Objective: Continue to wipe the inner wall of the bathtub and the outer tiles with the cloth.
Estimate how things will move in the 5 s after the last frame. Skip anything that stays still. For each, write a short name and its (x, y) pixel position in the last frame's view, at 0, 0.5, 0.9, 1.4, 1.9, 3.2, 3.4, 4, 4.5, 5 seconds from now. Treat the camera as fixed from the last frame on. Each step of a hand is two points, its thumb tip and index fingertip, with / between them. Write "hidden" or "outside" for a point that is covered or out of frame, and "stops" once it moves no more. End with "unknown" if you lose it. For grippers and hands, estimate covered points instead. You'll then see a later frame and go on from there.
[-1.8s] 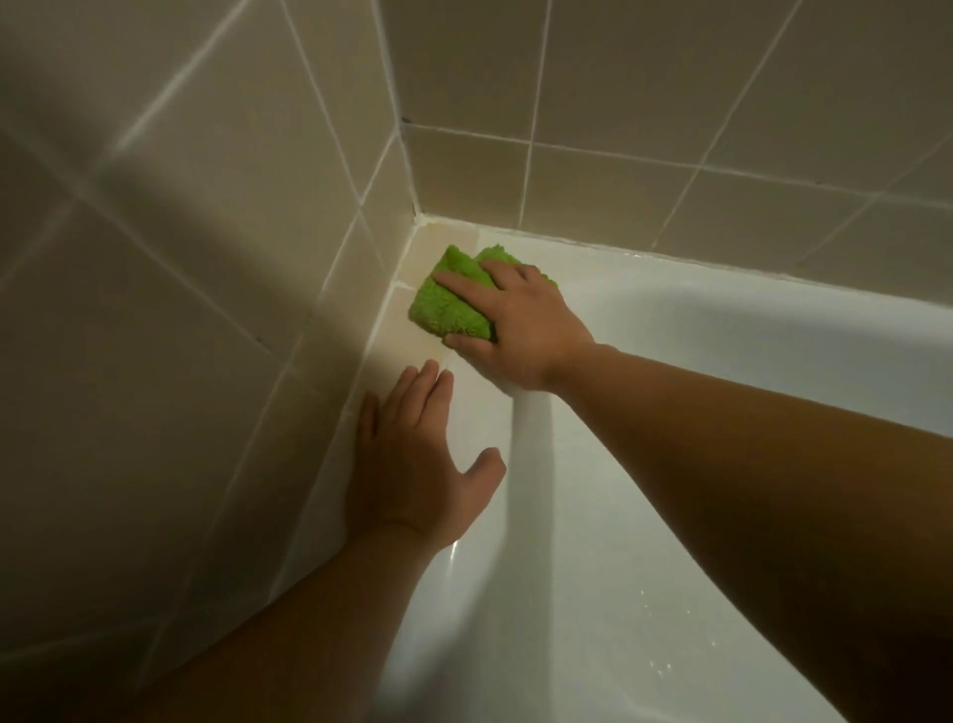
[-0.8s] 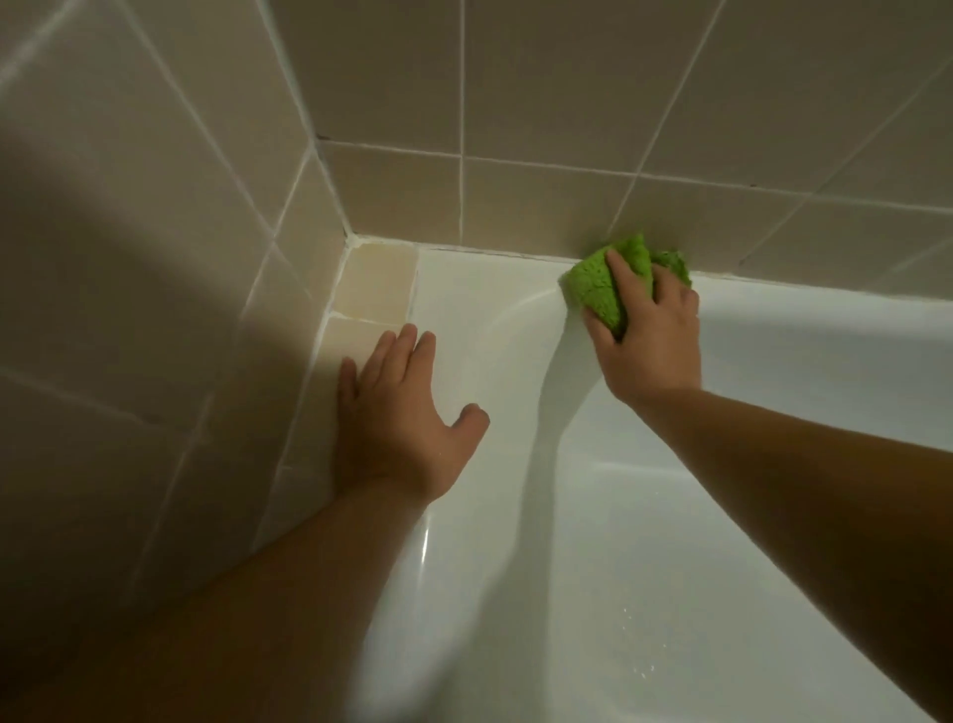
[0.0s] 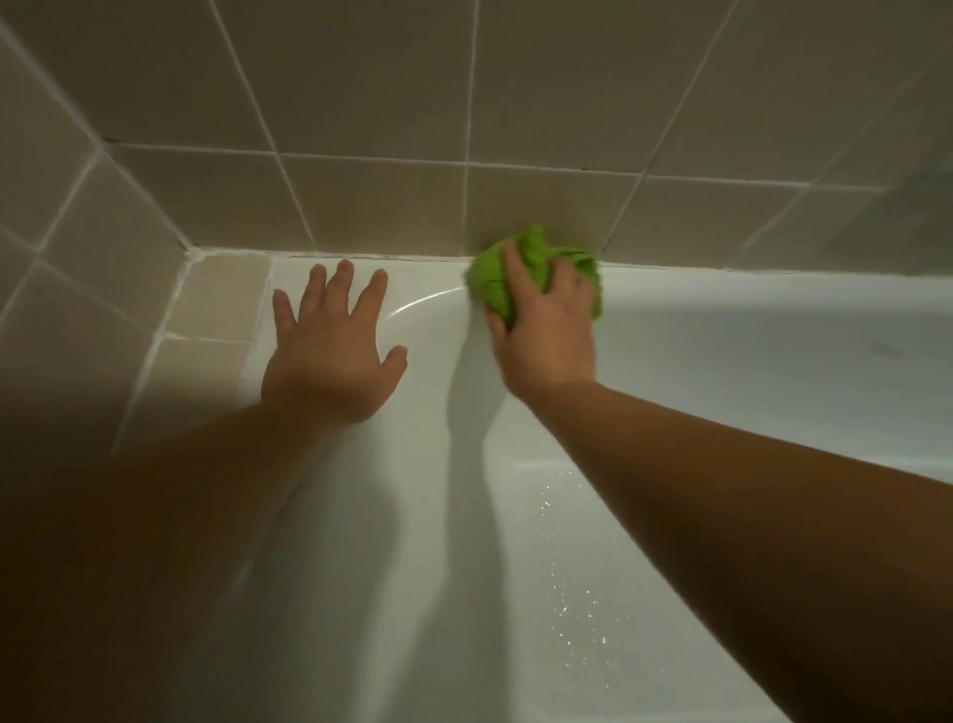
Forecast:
green cleaning cloth: (527, 274) (733, 284) (642, 282) (840, 284) (888, 289) outside outside outside outside outside
left hand: (403, 335)/(373, 262) (445, 340)/(419, 256) (554, 346)/(538, 259) (616, 347)/(600, 259) (693, 354)/(693, 263) (824, 356)/(841, 270) (831, 357)/(839, 271) outside outside outside
right hand: (492, 298)/(514, 236) (699, 306)/(741, 249) (607, 320)/(634, 243) (802, 317)/(848, 258) (858, 322)/(897, 256) outside outside outside outside outside

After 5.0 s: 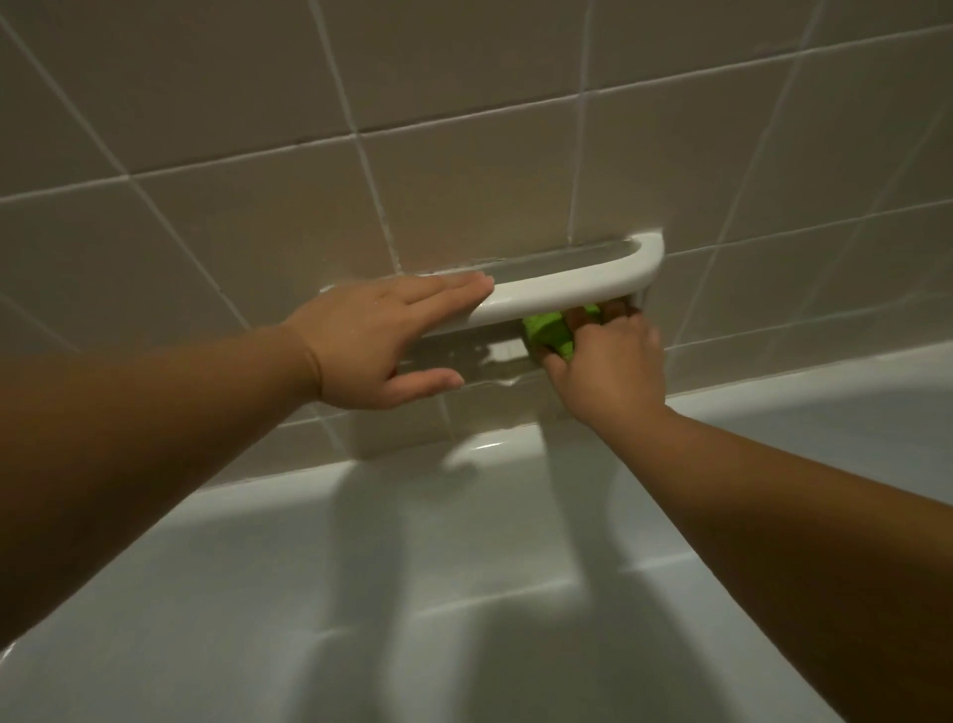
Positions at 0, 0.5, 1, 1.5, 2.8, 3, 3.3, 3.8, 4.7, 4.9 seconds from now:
green cleaning cloth: (557, 331) (471, 352) (496, 341) (469, 351) (434, 372) (449, 357) (472, 355) (648, 345) (562, 255) (362, 304)
left hand: (460, 373)/(487, 272) (439, 404)/(492, 272) (416, 421)/(480, 276) (422, 420)/(479, 277) (445, 319)/(483, 274) (448, 315)/(485, 269) (448, 317)/(485, 273) (455, 322)/(495, 274) (312, 390)/(323, 283) (284, 402)/(294, 290)
right hand: (543, 349)/(572, 347) (457, 370)/(470, 331) (467, 358)/(497, 318) (458, 370)/(468, 320) (415, 382)/(431, 341) (421, 365)/(451, 326) (461, 373)/(474, 325) (632, 342)/(647, 322) (529, 293)/(559, 220) (353, 361)/(331, 276)

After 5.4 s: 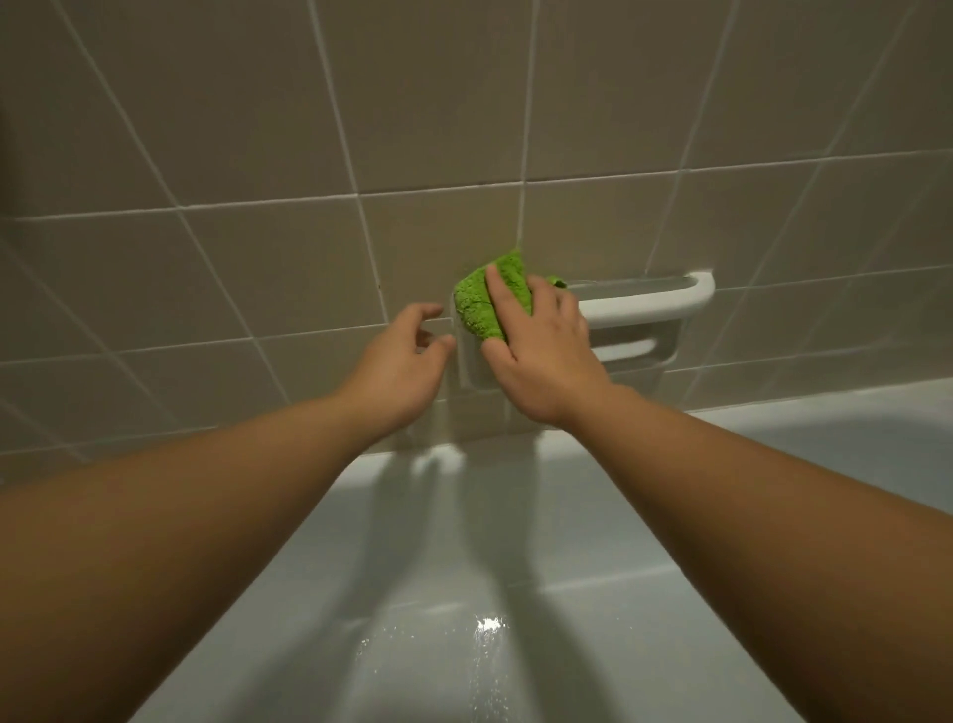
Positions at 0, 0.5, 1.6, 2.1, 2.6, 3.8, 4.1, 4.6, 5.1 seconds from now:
green cleaning cloth: (496, 295) (542, 317) (490, 314) (517, 325) (564, 316) (726, 337) (756, 318) (771, 285) (710, 300)
left hand: (452, 335)/(442, 308) (514, 298)/(512, 267) (490, 295)/(469, 310) (518, 322)/(468, 323) (584, 308)/(536, 341) (751, 345)/(682, 305) (743, 328)/(731, 322) (663, 323)/(671, 308) (623, 310)/(628, 293)
right hand: (487, 333)/(498, 262) (593, 304)/(595, 304) (599, 310)/(596, 314) (599, 313)/(593, 302) (729, 363)/(724, 342) (776, 344)/(776, 277) (748, 362)/(766, 256) (739, 298)/(787, 240) (688, 288)/(721, 294)

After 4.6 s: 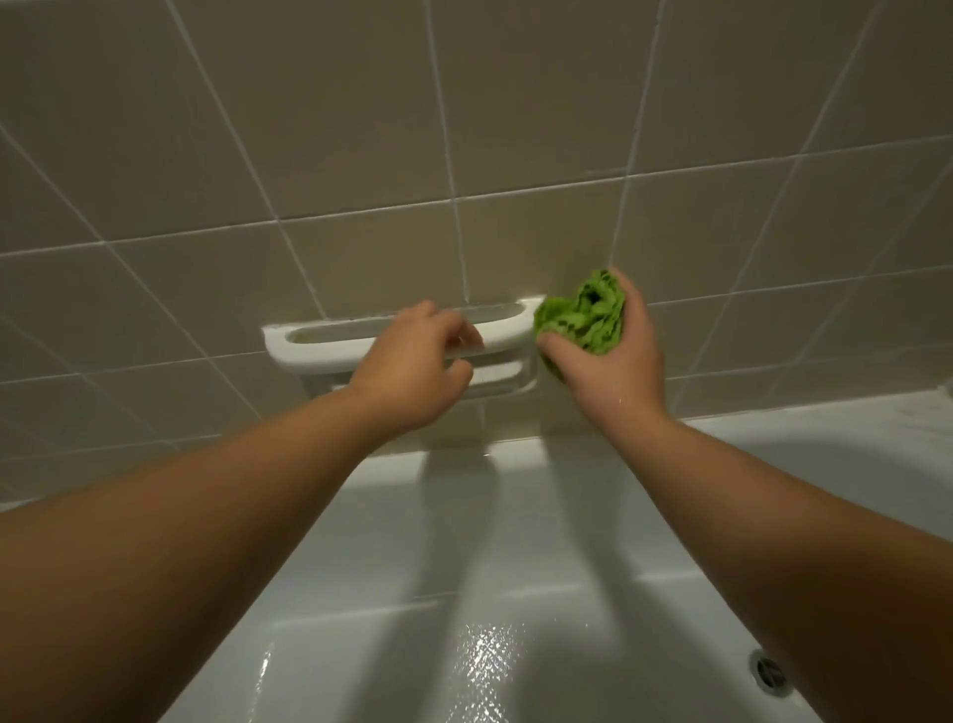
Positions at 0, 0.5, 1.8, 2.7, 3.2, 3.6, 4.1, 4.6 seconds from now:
green cleaning cloth: (581, 318) (543, 328) (495, 457) (577, 449) (676, 441) (657, 448) (701, 442) (761, 432)
left hand: (461, 361)/(478, 343) (425, 345)/(436, 325) (409, 506)/(395, 475) (493, 505)/(472, 443) (540, 502)/(512, 440) (599, 495)/(571, 438) (639, 492)/(652, 434) (698, 493)/(716, 428)
right hand: (539, 334)/(604, 265) (507, 318)/(566, 319) (485, 479)/(491, 444) (565, 467)/(570, 433) (661, 464)/(669, 422) (649, 477)/(646, 429) (690, 463)/(698, 419) (740, 446)/(765, 413)

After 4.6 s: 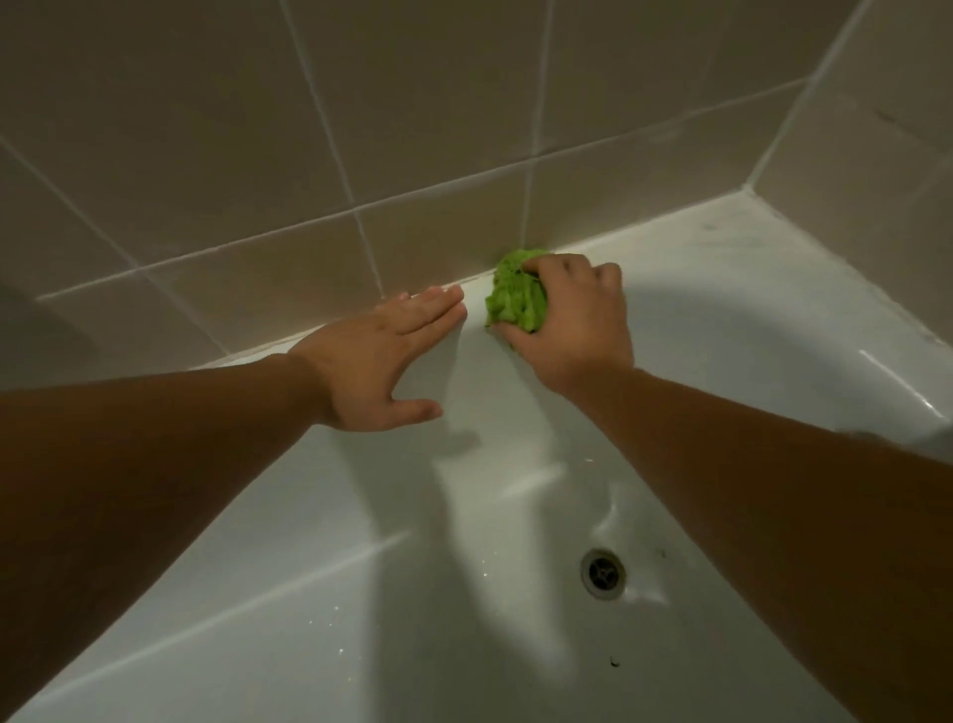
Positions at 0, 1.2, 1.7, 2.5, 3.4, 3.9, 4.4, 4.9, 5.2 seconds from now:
green cleaning cloth: (520, 291) (697, 228) (728, 213) (762, 239) (727, 253) (797, 275) (827, 309) (864, 340) (814, 295)
left hand: (439, 406)/(457, 300) (579, 338)/(596, 254) (600, 336)/(620, 248) (606, 338)/(624, 248) (606, 332)/(620, 247) (611, 326)/(625, 255) (624, 317)/(637, 248) (701, 296)/(692, 224) (705, 303)/(700, 224)
right hand: (493, 318)/(525, 261) (672, 238)/(696, 216) (704, 223)/(734, 194) (741, 259)/(758, 224) (715, 282)/(715, 231) (778, 293)/(796, 240) (800, 342)/(824, 274) (839, 374)/(866, 306) (795, 336)/(821, 261)

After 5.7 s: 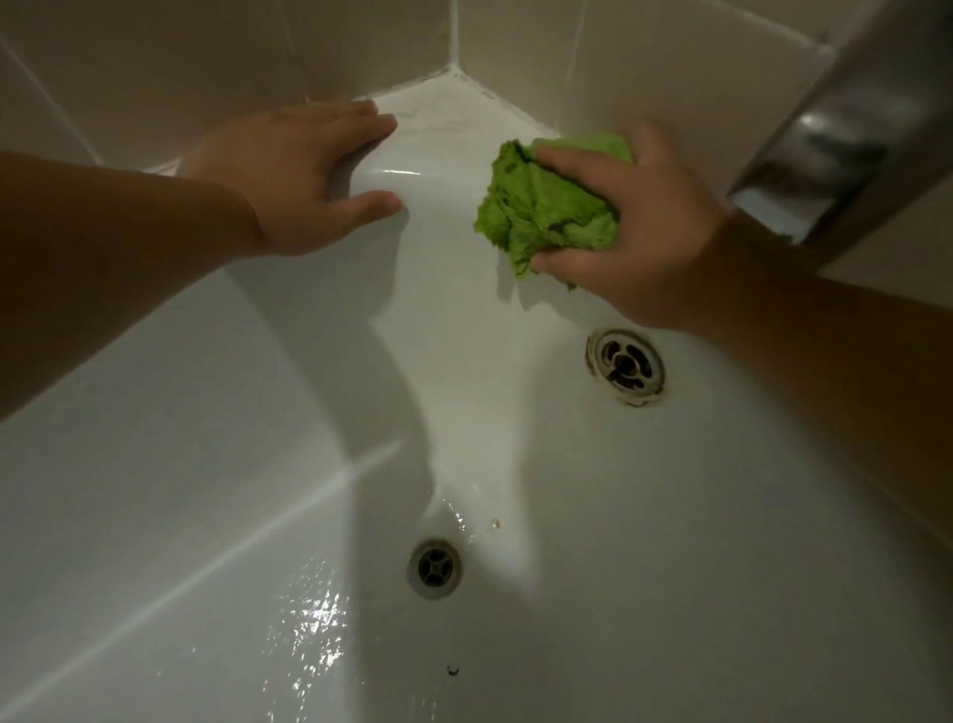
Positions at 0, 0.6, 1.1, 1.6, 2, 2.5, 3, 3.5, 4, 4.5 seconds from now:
green cleaning cloth: (551, 204) (676, 299) (795, 377) (939, 478) outside outside outside outside outside outside
left hand: (403, 194)/(388, 103) (528, 245)/(501, 137) (629, 282)/(610, 188) (713, 341)/(703, 236) (812, 404)/(774, 299) (947, 525)/(923, 409) outside outside outside outside
right hand: (532, 257)/(538, 143) (644, 354)/(662, 234) (753, 445)/(784, 317) (896, 541)/(931, 395) (929, 565)/outside outside outside outside outside outside

